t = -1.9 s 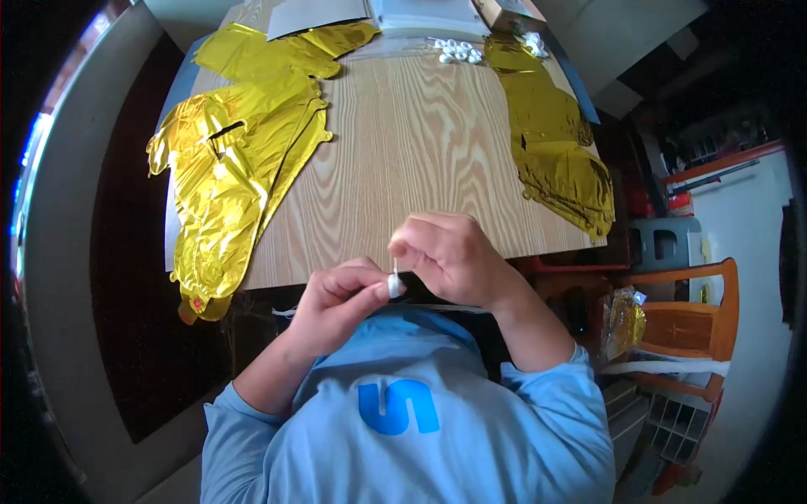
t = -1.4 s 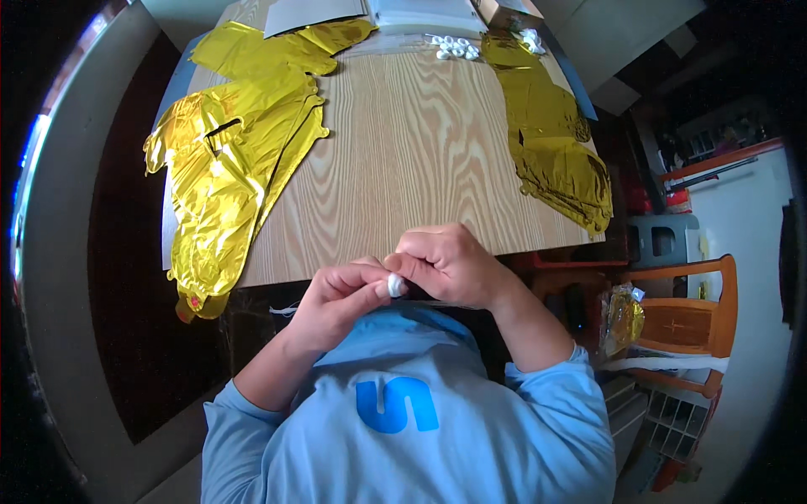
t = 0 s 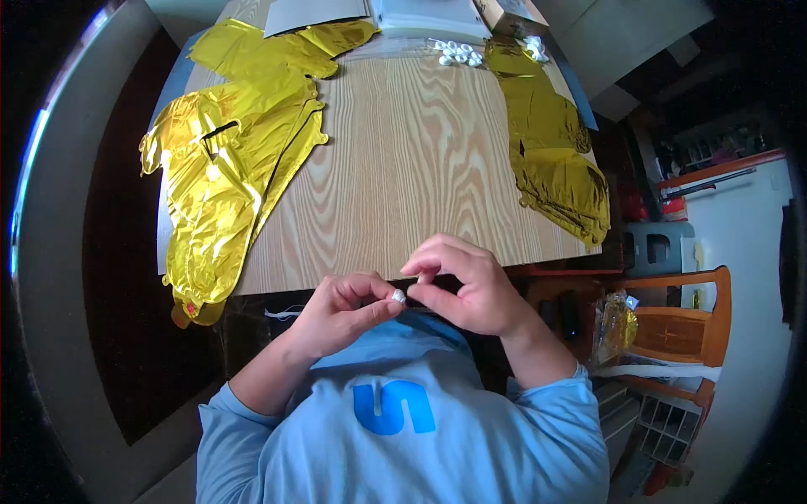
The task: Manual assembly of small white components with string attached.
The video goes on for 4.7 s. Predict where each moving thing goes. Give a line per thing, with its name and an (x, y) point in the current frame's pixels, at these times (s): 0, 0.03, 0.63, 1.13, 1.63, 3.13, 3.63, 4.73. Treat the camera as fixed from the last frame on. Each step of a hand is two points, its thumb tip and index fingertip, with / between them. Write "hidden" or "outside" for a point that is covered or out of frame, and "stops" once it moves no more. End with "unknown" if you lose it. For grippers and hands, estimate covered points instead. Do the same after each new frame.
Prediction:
white ribbon coil: (397, 296) (398, 298) (425, 242) (457, 65) hidden (455, 64) stops
white ribbon coil: hidden hidden hidden hidden hidden (372, 311) (349, 315) (388, 317)
left hand: (396, 304)/(403, 303) (396, 306)/(402, 307) (369, 261)/(392, 249) (361, 318)/(377, 306) (332, 311)/(333, 297) (373, 327)/(374, 319) (330, 310)/(335, 311) (368, 322)/(383, 316)
right hand: (411, 299)/(411, 283) (412, 305)/(410, 288) (434, 241)/(438, 236) (462, 63)/(462, 68) (442, 308)/(443, 302) (384, 312)/(368, 301) (370, 352)/(370, 346) (391, 339)/(398, 333)

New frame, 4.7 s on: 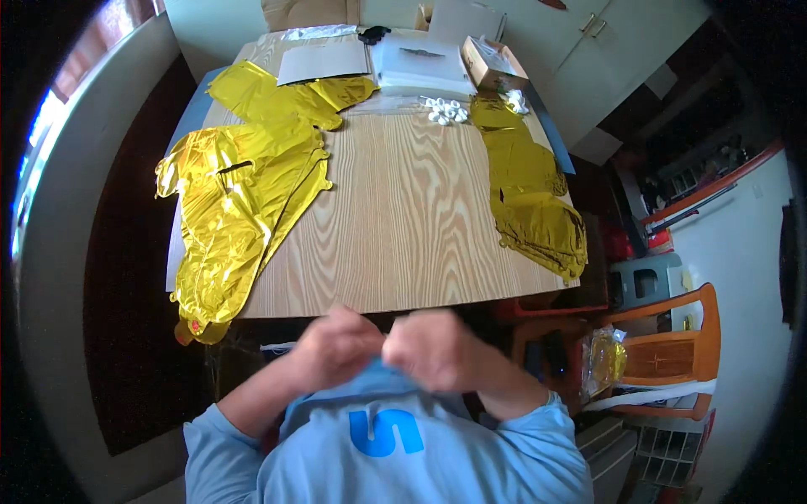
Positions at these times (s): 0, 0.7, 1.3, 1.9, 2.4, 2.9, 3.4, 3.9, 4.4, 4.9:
white ribbon coil: (383, 338) (368, 305) (384, 314) (397, 329) (391, 320) (384, 314) (365, 304) (377, 316) (377, 305) (380, 311)
left hand: (365, 343)/(379, 337) (366, 334)/(377, 326) (372, 320)/(383, 314) (381, 331)/(390, 325) (377, 331)/(388, 322) (371, 323)/(380, 316) (369, 329)/(378, 321) (373, 319)/(381, 317) (376, 316)/(385, 310) (374, 322)/(382, 317)
right hand: (385, 356)/(391, 351) (389, 335)/(397, 335) (387, 353)/(392, 348) (393, 332)/(401, 329) (395, 335)/(400, 336) (388, 354)/(390, 350) (386, 341)/(391, 340) (392, 322)/(397, 316) (380, 332)/(391, 324) (383, 332)/(393, 329)

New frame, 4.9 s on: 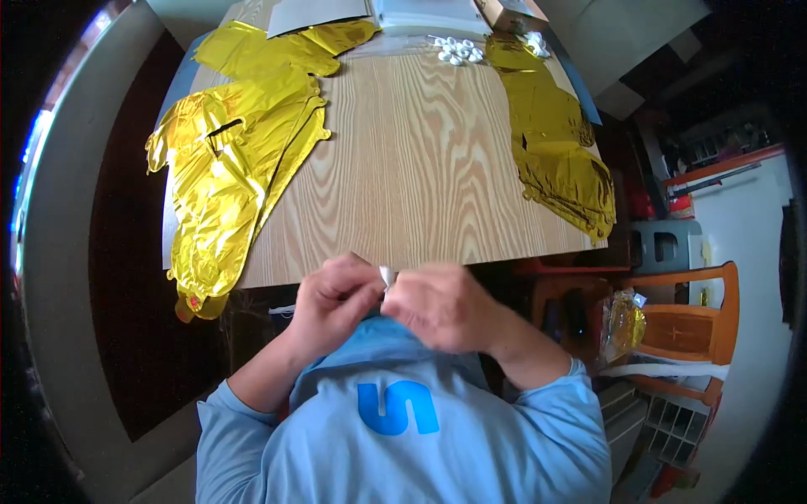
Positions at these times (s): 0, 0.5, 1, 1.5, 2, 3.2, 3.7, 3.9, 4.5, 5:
white ribbon coil: (386, 276) (397, 295) (399, 294) (401, 263) (392, 258) (480, 88) (472, 67) stops
left hand: (379, 290)/(387, 282) (387, 298)/(397, 295) (388, 302)/(403, 295) (393, 276)/(410, 270) (390, 270)/(400, 265) (382, 222)/(395, 206) (374, 244)/(388, 229) (373, 243)/(387, 229) (367, 218)/(380, 208) (368, 224)/(381, 214)
right hand: (389, 302)/(399, 298) (400, 268)/(414, 261) (412, 304)/(396, 281) (426, 259)/(403, 250) (421, 261)/(411, 258) (477, 90)/(483, 92) (517, 64)/(517, 71) (529, 21)/(528, 25) (507, 1)/(512, 3) (492, 18)/(503, 20)

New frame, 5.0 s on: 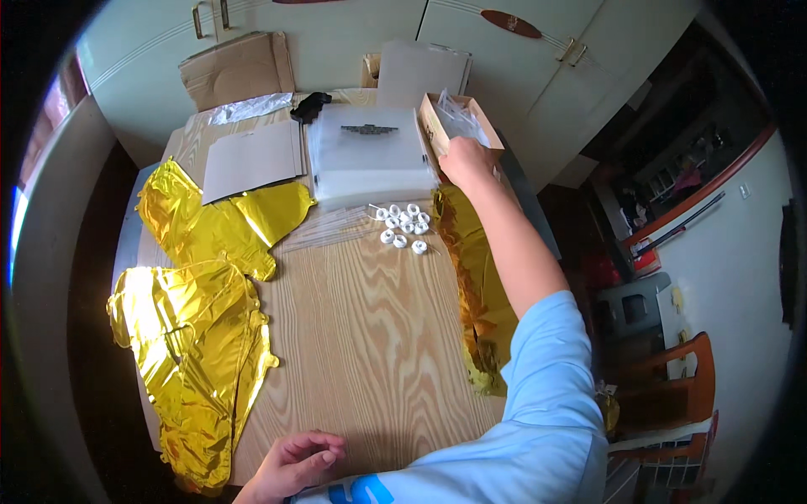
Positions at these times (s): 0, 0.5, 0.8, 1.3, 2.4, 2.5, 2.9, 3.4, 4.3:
white ribbon coil: hidden hidden hidden (336, 457) outside outside outside outside outside
left hand: (330, 455)/(339, 442) outside/(342, 503) (307, 468)/(302, 454) (315, 459)/(315, 455) outside outside outside outside outside
right hand: (442, 158)/(455, 156) (432, 458)/(436, 451) (393, 463)/(396, 458) (359, 454)/(362, 446) outside/(309, 499) outside outside outside outside

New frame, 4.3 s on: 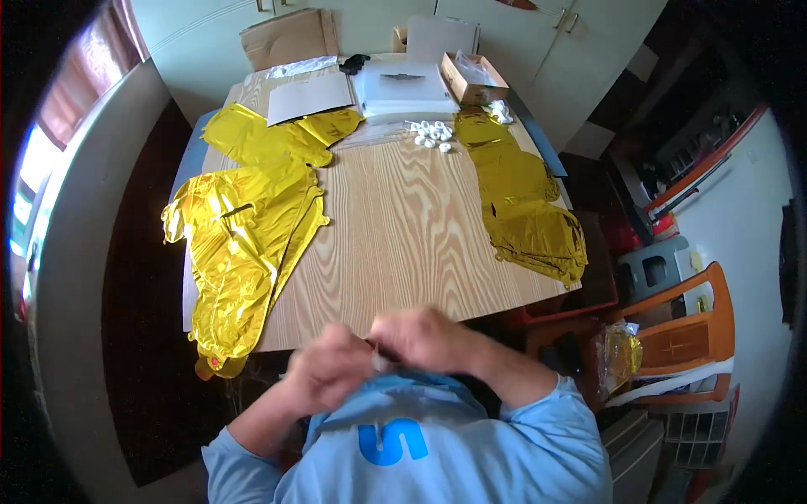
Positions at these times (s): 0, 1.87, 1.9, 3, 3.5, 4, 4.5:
white ribbon coil: (380, 362) (386, 355) (366, 337) (367, 326) (383, 344) (366, 327) (381, 328)
left hand: (367, 369)/(375, 364) (373, 371)/(379, 364) (366, 360)/(371, 353) (363, 340)/(373, 333) (380, 352)/(390, 349) (372, 335)/(381, 333) (380, 338)/(388, 335)
right hand: (378, 365)/(384, 362) (386, 329)/(392, 329) (385, 349)/(391, 348) (383, 366)/(389, 363) (383, 324)/(389, 323) (379, 340)/(389, 339) (382, 331)/(399, 329)

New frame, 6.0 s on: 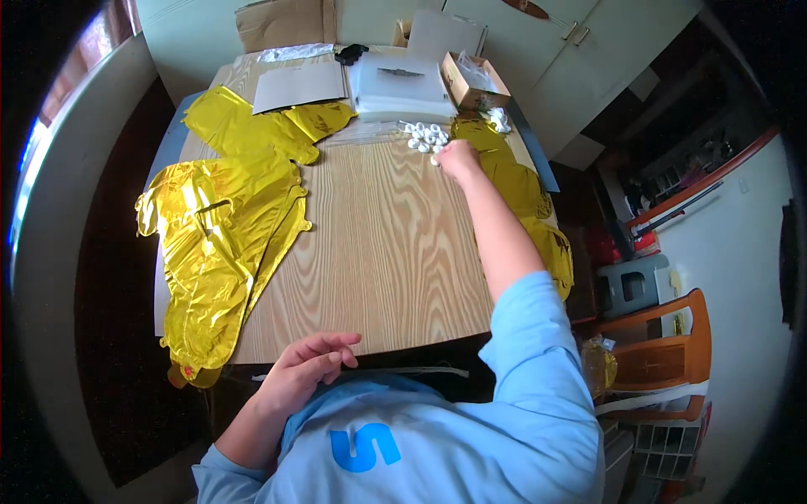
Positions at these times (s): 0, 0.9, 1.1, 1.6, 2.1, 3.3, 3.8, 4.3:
white ribbon coil: hidden hidden (351, 371) (358, 365) (365, 378) (370, 401) (369, 406) (370, 393)
left hand: (338, 356)/(355, 337) (334, 381)/(331, 370) (331, 374)/(330, 372) (344, 372)/(342, 369) (359, 391)/(360, 385) (350, 421)/(359, 417) (353, 409)/(365, 400) (354, 402)/(367, 395)
right hand: (439, 155)/(443, 157) (382, 375)/(384, 369) (375, 370)/(376, 366) (377, 359)/(377, 356) (373, 373)/(364, 371) (374, 397)/(378, 396) (371, 412)/(376, 410) (376, 427)/(387, 425)

